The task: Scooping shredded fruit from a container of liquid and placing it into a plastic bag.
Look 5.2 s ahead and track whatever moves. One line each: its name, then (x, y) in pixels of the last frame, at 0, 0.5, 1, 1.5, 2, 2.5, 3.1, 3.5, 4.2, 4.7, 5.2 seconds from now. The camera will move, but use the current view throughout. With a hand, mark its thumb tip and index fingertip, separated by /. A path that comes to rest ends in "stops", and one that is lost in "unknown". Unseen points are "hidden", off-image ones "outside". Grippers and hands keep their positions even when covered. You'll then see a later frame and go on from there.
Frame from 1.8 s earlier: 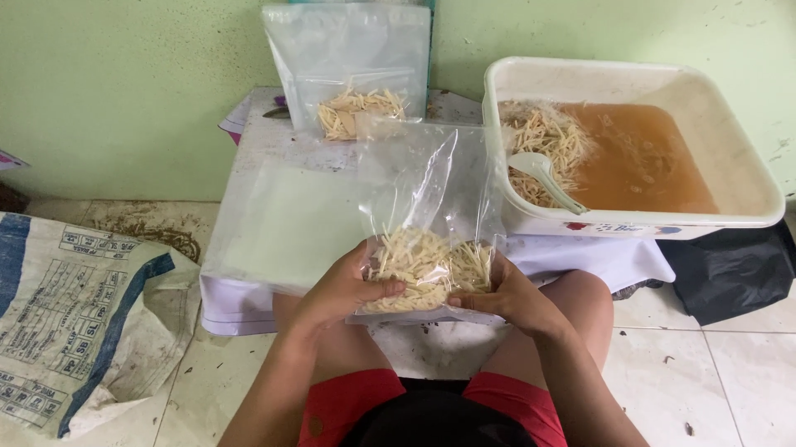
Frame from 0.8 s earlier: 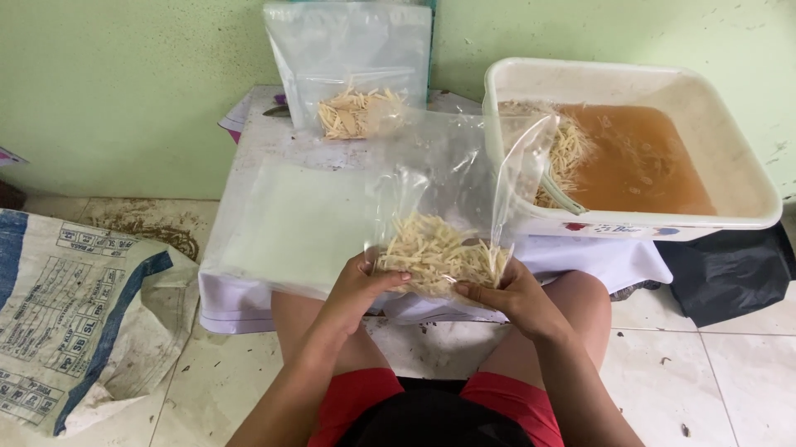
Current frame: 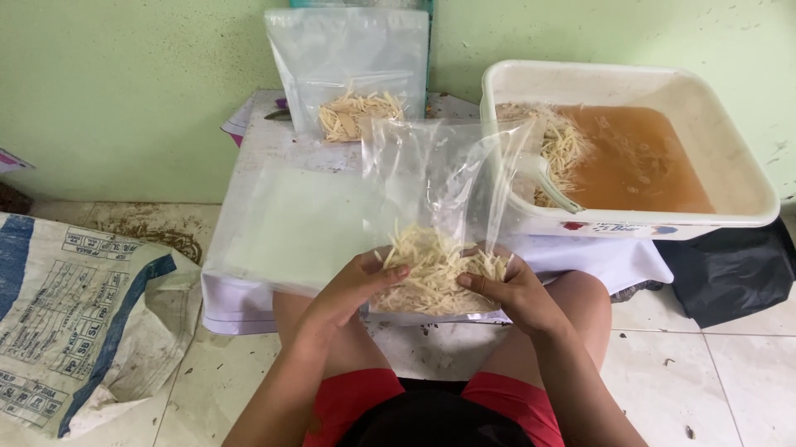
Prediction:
clear plastic bag of shredded fruit: (438, 246) (433, 251) (429, 257) (431, 288) (445, 260) (380, 204) (383, 191) (392, 225) (368, 123) (365, 119) (362, 117)
left hand: (401, 273)/(403, 260) (380, 242)/(394, 248) (378, 244)/(396, 234) (354, 255)/(365, 254) (357, 246)/(390, 224) (392, 244)/(406, 247) (361, 214)/(364, 206) (343, 235)/(343, 241) (330, 144)/(328, 144) (357, 175)/(359, 165) (344, 161)/(346, 154)
right hand: (462, 285)/(464, 263) (494, 251)/(469, 235) (505, 252)/(487, 236) (514, 249)/(492, 241) (516, 231)/(493, 220) (415, 191)/(394, 156) (431, 212)/(430, 195) (422, 223)/(425, 233) (416, 126)/(426, 110) (383, 162)/(378, 160) (392, 165)/(385, 158)

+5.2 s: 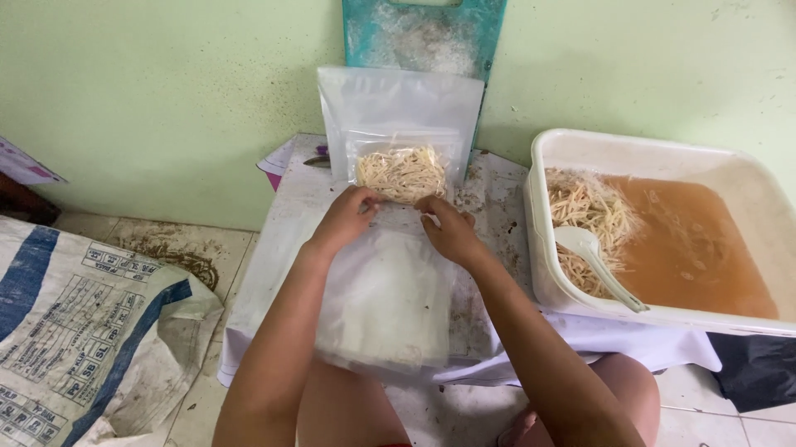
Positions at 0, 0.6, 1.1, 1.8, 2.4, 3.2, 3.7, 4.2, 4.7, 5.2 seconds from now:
clear plastic bag: hidden (381, 291) (375, 288) (395, 304) (432, 299) (466, 294) (476, 304) (497, 319) (509, 330) (511, 333)
left hand: (376, 209)/(377, 201) (410, 312)/(403, 282) (399, 300)/(400, 275) (373, 285)/(382, 254) (434, 339)/(447, 298) (520, 372)/(528, 340) (392, 259)/(387, 239) (401, 268)/(409, 258) (441, 299)/(409, 254) (410, 278)/(423, 267)
right hand: (424, 218)/(418, 209) (478, 318)/(461, 308) (509, 374)/(495, 356) (519, 395)/(510, 381) (503, 339)/(495, 335) (530, 339)/(505, 318) (570, 338)/(532, 341) (587, 327)/(546, 335) (599, 324)/(536, 296) (585, 332)/(537, 316)

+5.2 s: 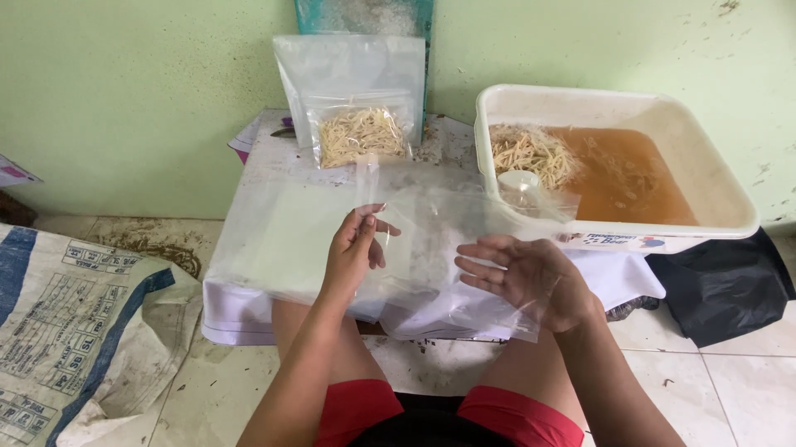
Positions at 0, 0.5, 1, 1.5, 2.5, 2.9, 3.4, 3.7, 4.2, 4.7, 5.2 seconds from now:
clear plastic bag: (460, 251) (477, 286) (497, 277) (466, 266) (437, 217) (440, 213) (435, 204) (438, 193) (444, 200) (447, 214) (444, 210)
left hand: (370, 217)/(383, 209) (396, 228)/(420, 225) (475, 337)/(469, 233) (460, 292)/(462, 234) (432, 227)/(417, 182) (434, 221)/(417, 179) (419, 212)/(404, 174) (418, 207)/(404, 169) (430, 210)/(411, 169) (440, 221)/(420, 181) (427, 224)/(416, 185)
right hand: (524, 243)/(482, 234) (477, 238)/(435, 231) (501, 216)/(439, 223) (465, 275)/(438, 258) (501, 250)/(484, 216) (511, 231)/(499, 206) (635, 161)/(619, 133) (583, 187)/(574, 178) (542, 162)/(530, 145) (504, 189)/(504, 165) (634, 137)/(622, 115)

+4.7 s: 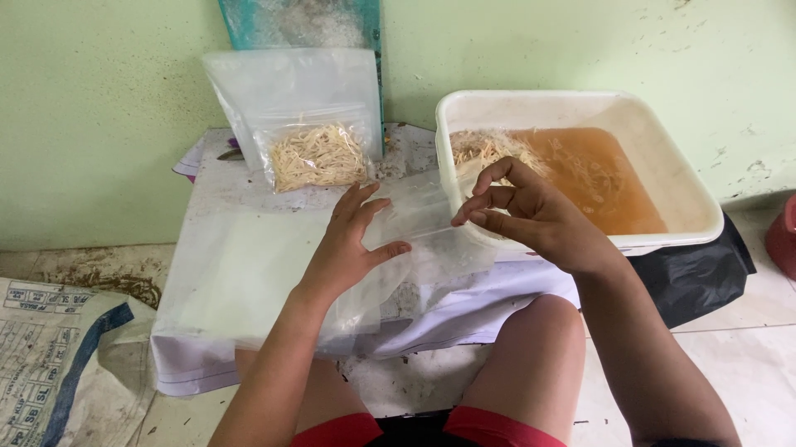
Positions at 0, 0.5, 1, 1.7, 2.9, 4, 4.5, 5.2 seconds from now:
clear plastic bag: (420, 236) (417, 232) (410, 221) (420, 232) (431, 229) (420, 216) (429, 220) (446, 216)
left hand: (413, 246)/(389, 201) (400, 249)/(385, 206) (390, 244)/(375, 202) (418, 249)/(403, 202) (463, 284)/(441, 202) (416, 246)/(419, 237) (426, 242)/(427, 237) (462, 237)/(443, 241)
right hand: (477, 217)/(475, 191) (610, 155)/(597, 134) (594, 167)/(601, 150) (465, 237)/(468, 239) (440, 254)/(427, 246) (442, 232)/(408, 175) (455, 244)/(437, 191) (528, 237)/(519, 217)

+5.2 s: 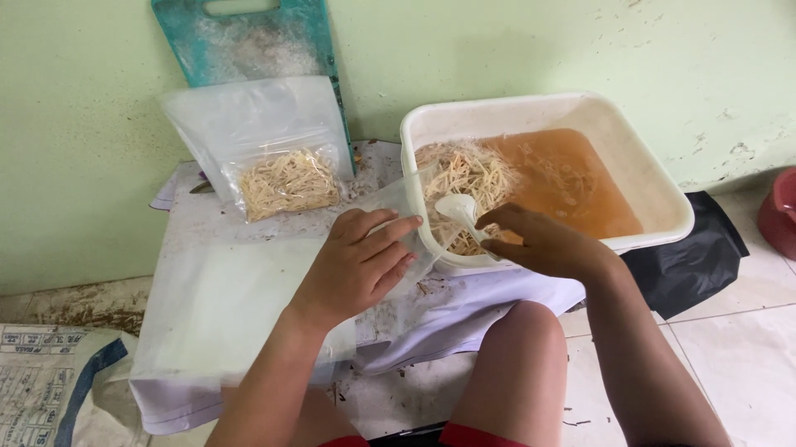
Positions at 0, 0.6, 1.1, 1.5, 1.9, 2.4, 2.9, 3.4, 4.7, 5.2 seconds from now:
clear plastic bag: (398, 236) (395, 235) (389, 228) (412, 227) (415, 229) (412, 232) (411, 233) (415, 236) (398, 241) (388, 252)
white plastic spoon: (468, 217) (463, 212) (549, 173) (660, 226) (618, 220) (582, 169) (577, 142) (556, 135) (515, 146) (430, 185)
scoop of shredded fruit: hidden hidden hidden hidden hidden (562, 166) (560, 135) (531, 118) (474, 142) (404, 204)
left hand: (415, 256)/(398, 261) (392, 250)/(382, 247) (399, 239)/(389, 232) (424, 242)/(412, 231) (427, 253)/(413, 241) (425, 255)/(408, 245) (425, 255)/(409, 245) (425, 254)/(407, 246) (415, 246)/(403, 235) (410, 251)/(402, 239)
right hand: (490, 248)/(482, 227) (470, 247)/(470, 233) (589, 172)/(584, 176) (700, 206)/(695, 210) (649, 215)/(651, 209) (601, 177)/(602, 169) (608, 156)/(615, 146) (579, 166)/(589, 152) (564, 159)/(560, 145) (469, 173)/(458, 165)

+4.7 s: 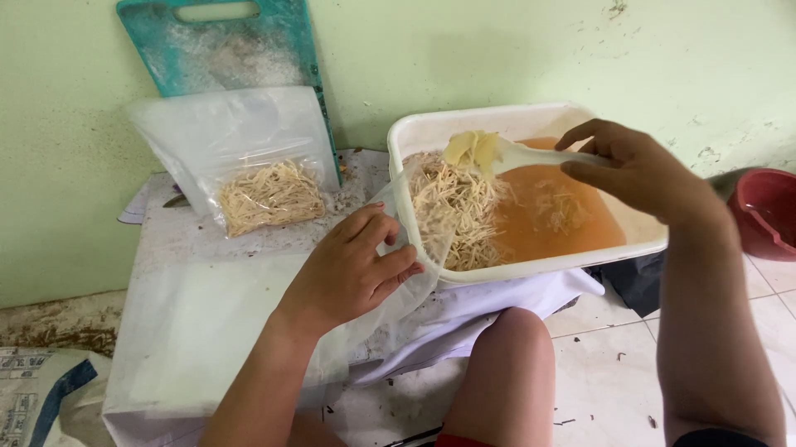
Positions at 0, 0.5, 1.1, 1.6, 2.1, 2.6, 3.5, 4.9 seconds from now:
clear plastic bag: (400, 258) (390, 270) (377, 268) (374, 278) (370, 272) (398, 265) (416, 263) (402, 260)
white plastic spoon: (516, 155) (436, 198) hidden hidden (401, 219) (576, 161) (644, 238) (576, 136)
scoop of shredded fruit: (473, 149) (405, 217) hidden hidden hidden hidden hidden hidden
left hand: (419, 263)/(406, 252) (413, 268)/(404, 256) (406, 263)/(409, 249) (394, 267)/(389, 260) (394, 262)/(382, 260) (411, 259)/(404, 253) (430, 279)/(418, 270) (414, 282)/(402, 276)
right hand: (565, 168)/(560, 153) (474, 186)/(460, 176) (403, 244)/(414, 246) (399, 251)/(407, 258) (439, 198)/(441, 209) (641, 159)/(640, 156) (659, 228)/(665, 229) (608, 153)/(610, 152)

